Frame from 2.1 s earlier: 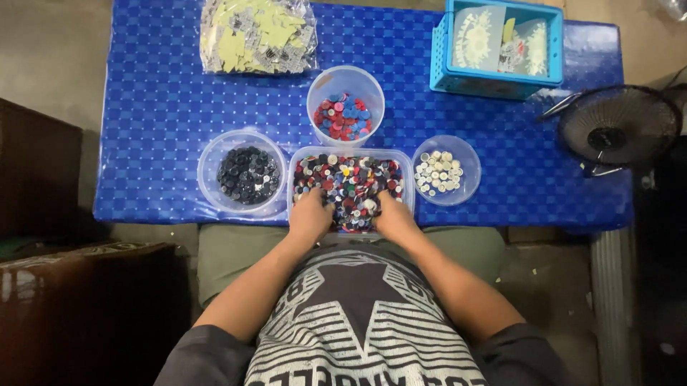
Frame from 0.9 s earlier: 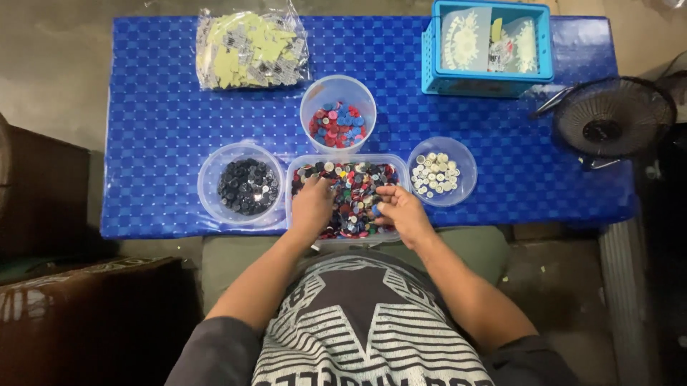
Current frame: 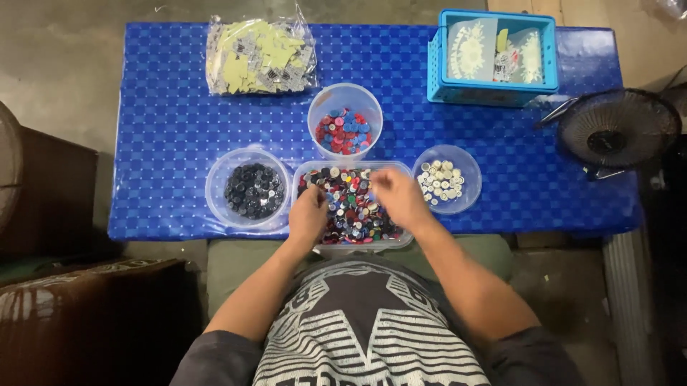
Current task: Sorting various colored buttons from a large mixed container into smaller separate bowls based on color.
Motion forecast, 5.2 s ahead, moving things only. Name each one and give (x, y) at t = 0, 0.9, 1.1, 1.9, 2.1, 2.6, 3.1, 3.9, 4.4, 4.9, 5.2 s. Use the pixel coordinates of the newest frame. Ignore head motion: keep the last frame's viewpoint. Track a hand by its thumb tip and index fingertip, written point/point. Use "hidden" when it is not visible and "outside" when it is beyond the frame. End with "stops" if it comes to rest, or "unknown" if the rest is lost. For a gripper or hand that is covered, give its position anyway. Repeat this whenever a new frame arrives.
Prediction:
left hand: (326, 205)/(323, 202) (350, 152)/(342, 157) (341, 144)/(336, 138) (339, 198)/(329, 198) (335, 192)/(332, 194) (329, 180)/(344, 189) (342, 223)/(340, 219) (334, 214)/(332, 211) (341, 153)/(337, 131) (328, 212)/(325, 204) (345, 191)/(343, 187)
right hand: (371, 187)/(371, 180) (392, 204)/(389, 196) (390, 208)/(388, 198) (356, 211)/(365, 190) (356, 209)/(356, 190) (376, 203)/(371, 188) (382, 211)/(377, 201) (373, 213)/(375, 212) (374, 215)/(371, 209) (367, 167)/(363, 149) (384, 205)/(382, 196)

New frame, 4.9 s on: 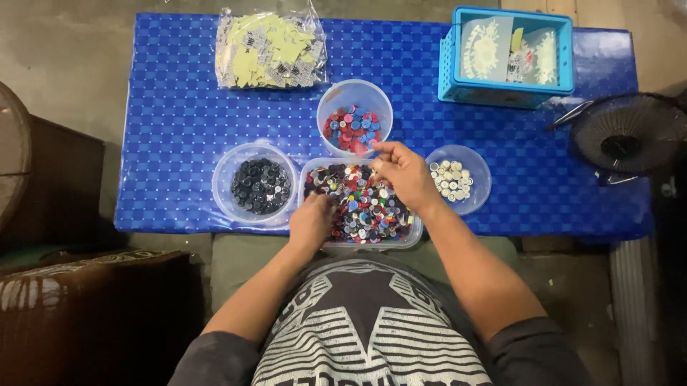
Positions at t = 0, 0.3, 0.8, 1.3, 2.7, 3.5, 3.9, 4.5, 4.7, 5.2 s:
left hand: (334, 209)/(332, 201) (352, 190)/(350, 185) (350, 159)/(348, 154) (316, 210)/(315, 211) (322, 192)/(325, 196) (326, 219)/(319, 216) (345, 170)/(336, 174) (319, 209)/(316, 203) (321, 221)/(320, 220) (352, 213)/(349, 213)
right hand: (377, 166)/(372, 147) (392, 204)/(390, 195) (374, 202)/(368, 187) (381, 205)/(384, 200) (391, 203)/(386, 200) (387, 217)/(387, 216) (387, 224)/(387, 225) (389, 204)/(391, 197) (382, 163)/(382, 154) (389, 216)/(384, 211)

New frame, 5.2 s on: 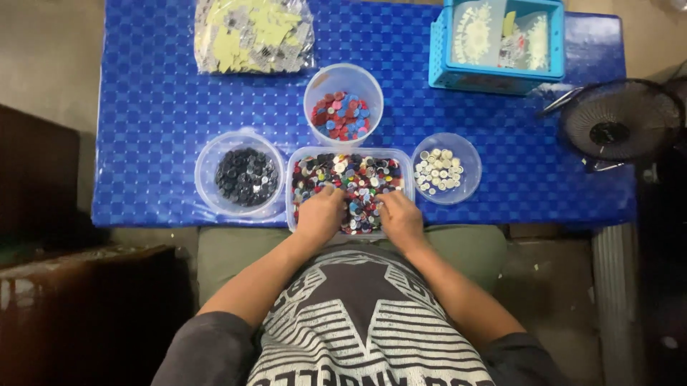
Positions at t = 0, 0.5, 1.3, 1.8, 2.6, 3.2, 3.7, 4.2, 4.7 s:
left hand: (342, 202)/(339, 202) (333, 205)/(326, 202) (333, 189)/(327, 193) (327, 186)/(325, 185) (333, 126)/(330, 121) (340, 203)/(331, 197) (315, 177)/(331, 184) (306, 178)/(326, 185) (326, 193)/(324, 182)
right hand: (380, 204)/(375, 199) (375, 208)/(373, 202) (373, 208)/(372, 203) (373, 207)/(373, 203) (377, 206)/(374, 202) (376, 210)/(375, 201) (370, 204)/(369, 199) (345, 189)/(351, 185) (371, 187)/(367, 178)

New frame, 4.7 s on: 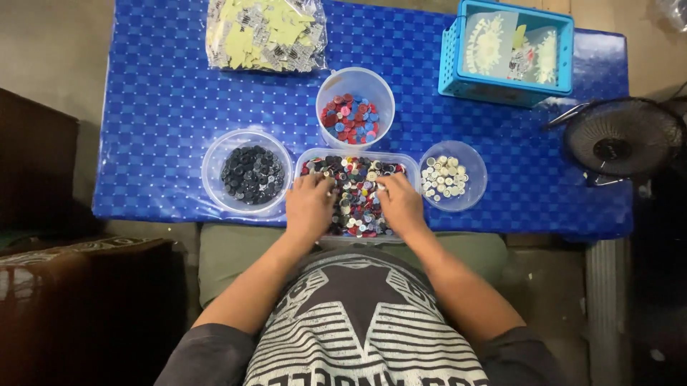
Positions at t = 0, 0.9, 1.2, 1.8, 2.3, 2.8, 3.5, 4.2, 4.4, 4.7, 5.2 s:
large cream button: hidden hidden hidden (376, 198) (395, 203) (377, 192) (294, 149) (394, 212) hidden hidden hidden
small cream button: hidden hidden hidden hidden hidden (368, 198) (246, 167) (388, 208) hidden hidden hidden
left hand: (335, 195)/(333, 184) (343, 208)/(337, 208) (339, 208)/(332, 210) (340, 204)/(337, 204) (345, 189)/(340, 187) (369, 201)/(368, 200) (245, 168)/(240, 175) (391, 210)/(390, 211) (358, 197)/(355, 191) (346, 199)/(340, 185) (356, 214)/(356, 198)
right hand: (379, 191)/(376, 182) (398, 188)/(393, 185) (381, 192)/(387, 190) (384, 200)/(380, 196) (400, 199)/(401, 198) (371, 194)/(374, 192) (295, 159)/(296, 152) (394, 211)/(393, 207) (447, 191)/(448, 190) (421, 206)/(421, 194) (379, 179)/(377, 172)

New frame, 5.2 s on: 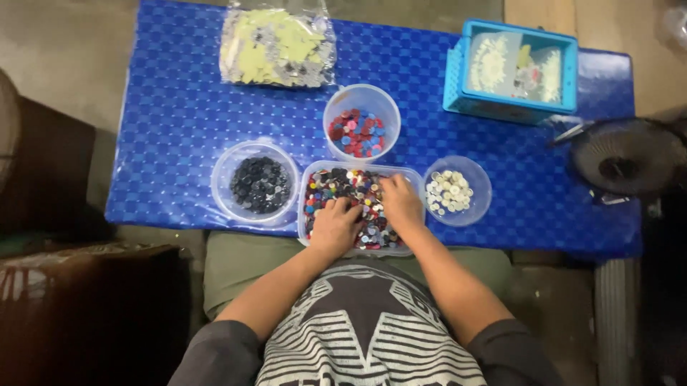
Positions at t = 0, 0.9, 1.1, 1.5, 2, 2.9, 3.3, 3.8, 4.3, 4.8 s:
left hand: (361, 225)/(361, 210) (370, 216)/(364, 216) (341, 209)/(335, 209) (417, 210)/(419, 194) (345, 217)/(346, 207) (349, 216)/(350, 208) (349, 217)/(350, 208) (356, 218)/(350, 214) (331, 190)/(366, 202) (327, 197)/(359, 209)
right hand: (385, 191)/(383, 185) (371, 223)/(371, 215) (383, 214)/(379, 210) (386, 219)/(383, 214) (385, 217)/(377, 205) (382, 213)/(375, 209) (388, 171)/(388, 154) (379, 227)/(378, 214) (382, 217)/(380, 209) (367, 210)/(372, 211)

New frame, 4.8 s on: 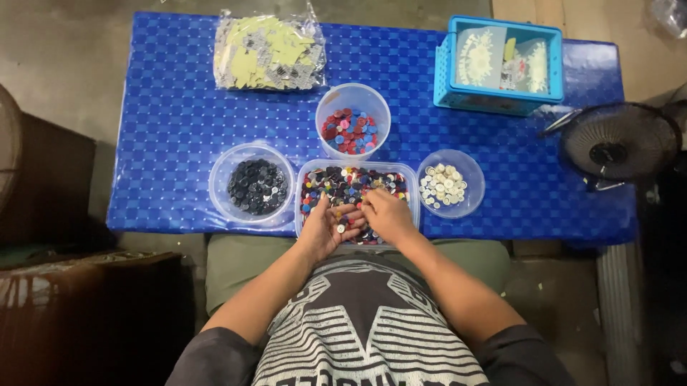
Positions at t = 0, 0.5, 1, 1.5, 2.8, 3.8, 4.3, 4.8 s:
handful of mixed buttons: (341, 226) (340, 222) (345, 223) (341, 226) (334, 229) (332, 225) (343, 210) (353, 222)
left hand: (324, 196)/(356, 206) (318, 194)/(349, 200) (321, 195)/(354, 203) (328, 199)/(346, 204) (325, 200)/(350, 212) (323, 197)/(348, 209) (306, 180)/(352, 187) (326, 190)/(362, 201)
right hand: (363, 206)/(368, 207) (346, 221)/(351, 210) (353, 217)/(355, 214) (305, 185)/(307, 186) (373, 116)/(369, 109) (333, 123)/(333, 124) (365, 200)/(361, 192) (362, 210)/(364, 211)

